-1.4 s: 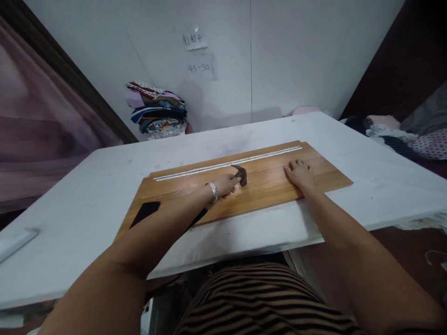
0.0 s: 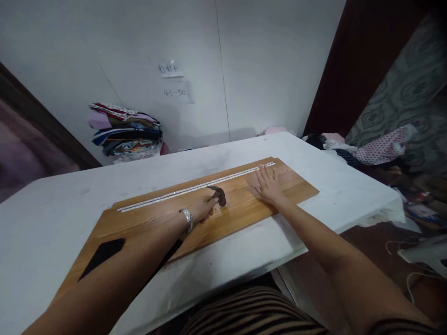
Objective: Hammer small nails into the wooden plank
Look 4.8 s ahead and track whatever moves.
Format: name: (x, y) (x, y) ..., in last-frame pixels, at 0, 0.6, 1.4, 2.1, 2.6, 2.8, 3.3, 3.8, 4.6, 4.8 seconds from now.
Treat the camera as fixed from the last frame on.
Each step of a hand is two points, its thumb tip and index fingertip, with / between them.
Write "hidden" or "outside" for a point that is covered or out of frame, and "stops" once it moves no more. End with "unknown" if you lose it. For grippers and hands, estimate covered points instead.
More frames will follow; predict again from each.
claw hammer with yellow and black handle: (211, 202) (210, 201) (244, 194) (248, 204) stops
right hand: (254, 184)/(255, 170) (237, 196)/(237, 201) (222, 178)/(224, 170) (242, 208)/(242, 207) (243, 211)/(242, 209) (243, 211)/(241, 208) stops

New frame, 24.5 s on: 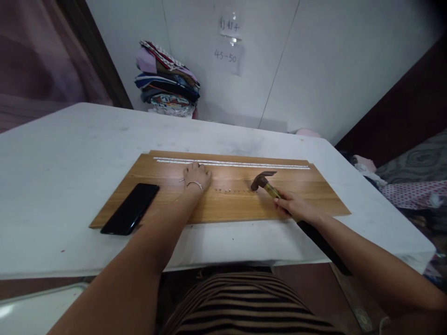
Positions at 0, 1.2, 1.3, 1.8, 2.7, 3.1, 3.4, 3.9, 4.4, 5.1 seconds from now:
left hand: (208, 171)/(205, 170) (208, 171)/(204, 170) (208, 171)/(204, 170) (208, 170)/(204, 170) (207, 170)/(205, 170) (207, 170)/(205, 170) (207, 170)/(205, 170) (207, 170)/(205, 170) (207, 170)/(205, 171) (183, 176)/(185, 176)

